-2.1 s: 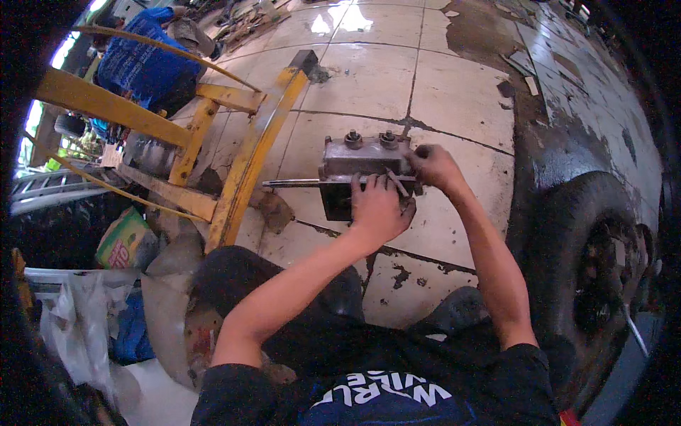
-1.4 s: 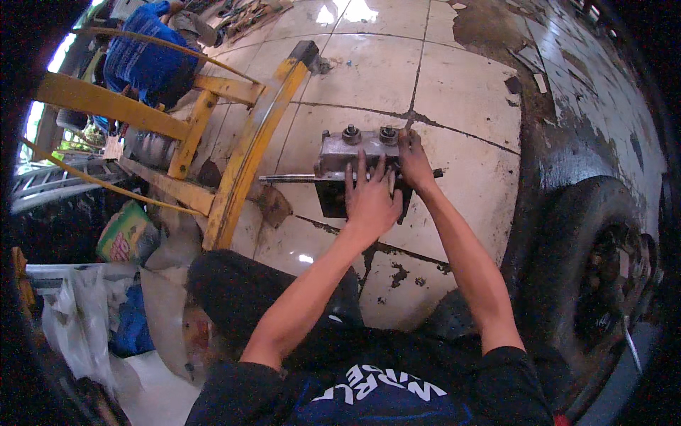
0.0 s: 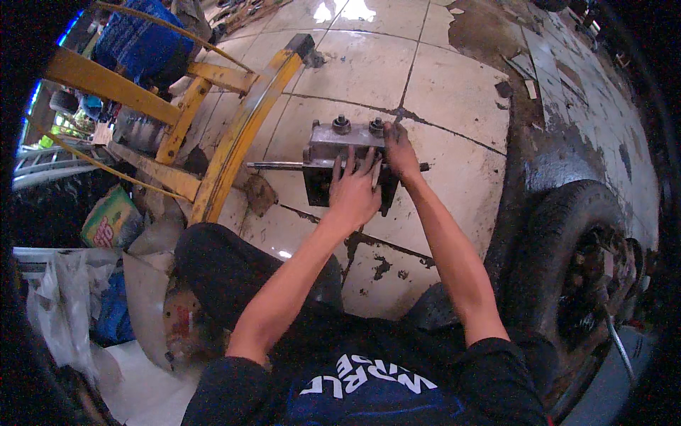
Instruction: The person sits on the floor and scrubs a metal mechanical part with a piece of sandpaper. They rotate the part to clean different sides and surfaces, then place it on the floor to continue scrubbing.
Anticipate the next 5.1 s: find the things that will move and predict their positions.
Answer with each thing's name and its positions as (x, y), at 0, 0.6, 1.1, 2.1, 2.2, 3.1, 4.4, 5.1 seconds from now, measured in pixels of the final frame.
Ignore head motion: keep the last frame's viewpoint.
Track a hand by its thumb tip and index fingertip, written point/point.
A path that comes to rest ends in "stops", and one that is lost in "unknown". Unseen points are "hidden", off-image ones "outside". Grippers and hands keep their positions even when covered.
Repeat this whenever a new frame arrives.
piece of sandpaper: (376, 173) (356, 160) (352, 160) (348, 155) (348, 156) (351, 140) (345, 151) (343, 157)
left hand: (378, 186)/(379, 161) (344, 155)/(352, 152) (355, 163)/(348, 147) (331, 146)/(332, 141) (333, 147)/(332, 139) (367, 179)/(355, 147) (347, 143)/(359, 138) (357, 152)/(364, 149)
right hand: (385, 122)/(397, 123) (385, 123)/(393, 124) (376, 126)/(369, 139) (364, 148)/(360, 137) (368, 152)/(363, 140) (365, 127)/(357, 132) (367, 140)/(364, 131) (361, 145)/(365, 141)

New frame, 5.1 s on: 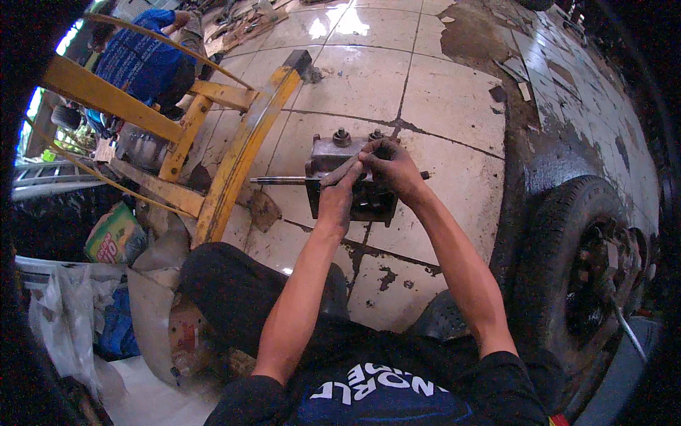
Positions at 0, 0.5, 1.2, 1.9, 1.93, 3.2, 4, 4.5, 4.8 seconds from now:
piece of sandpaper: (343, 170) (349, 170) (368, 190) (376, 194) (376, 194) (379, 175) stops
left hand: (356, 164)/(363, 161) (365, 168)/(361, 162) (381, 190)/(370, 170) (391, 204)/(380, 182) (387, 203)/(373, 182) (384, 186)/(381, 159) stops
right hand: (360, 157)/(364, 154) (369, 152)/(373, 151) (390, 146)/(387, 140) (391, 145)/(389, 139) (391, 145)/(388, 140) (393, 148)/(389, 141) stops

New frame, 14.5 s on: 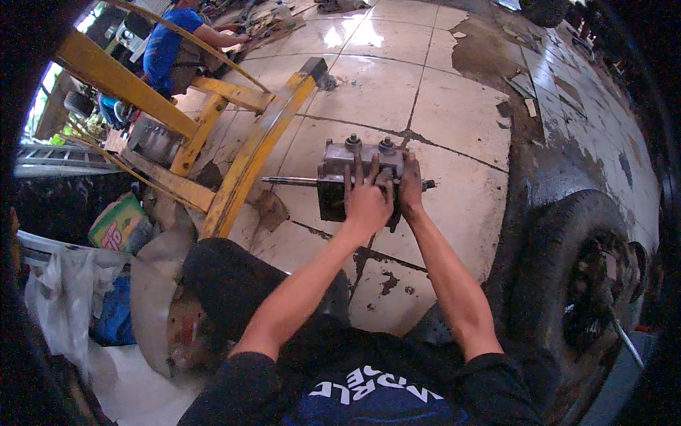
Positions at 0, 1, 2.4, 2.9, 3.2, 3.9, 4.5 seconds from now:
piece of sandpaper: (383, 177) (392, 182) (360, 182) (397, 161) (391, 171) (430, 182) (421, 169)
left hand: (389, 184)/(388, 170) (380, 189)/(382, 177) (355, 191)/(337, 191) (350, 148)/(338, 137) (348, 156)/(342, 142) (365, 162)/(363, 144) (386, 186)/(388, 153)
right hand: (410, 156)/(398, 154) (425, 157)/(426, 158) (407, 153)/(408, 144) (412, 167)/(410, 159) (403, 177)/(400, 177) (452, 186)/(442, 182) (421, 174)/(423, 173)

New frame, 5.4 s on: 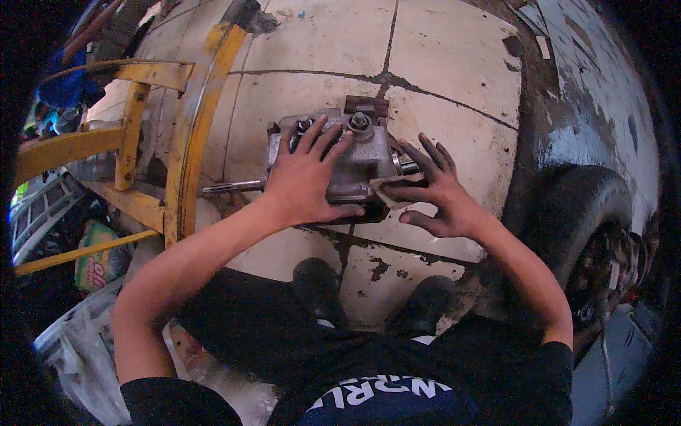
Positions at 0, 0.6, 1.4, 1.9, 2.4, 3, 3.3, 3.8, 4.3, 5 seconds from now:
piece of sandpaper: (392, 190) (381, 183) (380, 182) (382, 184) (385, 181) (404, 180) (437, 169) (395, 167) (391, 167) (379, 143)
right hand: (403, 213)/(385, 190) (403, 202)/(381, 189) (399, 203)/(381, 190) (397, 201)/(381, 188) (403, 200)/(385, 187) (408, 196)/(392, 182) (436, 187)/(426, 173) (409, 174)/(404, 164) (402, 180)/(390, 150) (402, 149)/(403, 138)

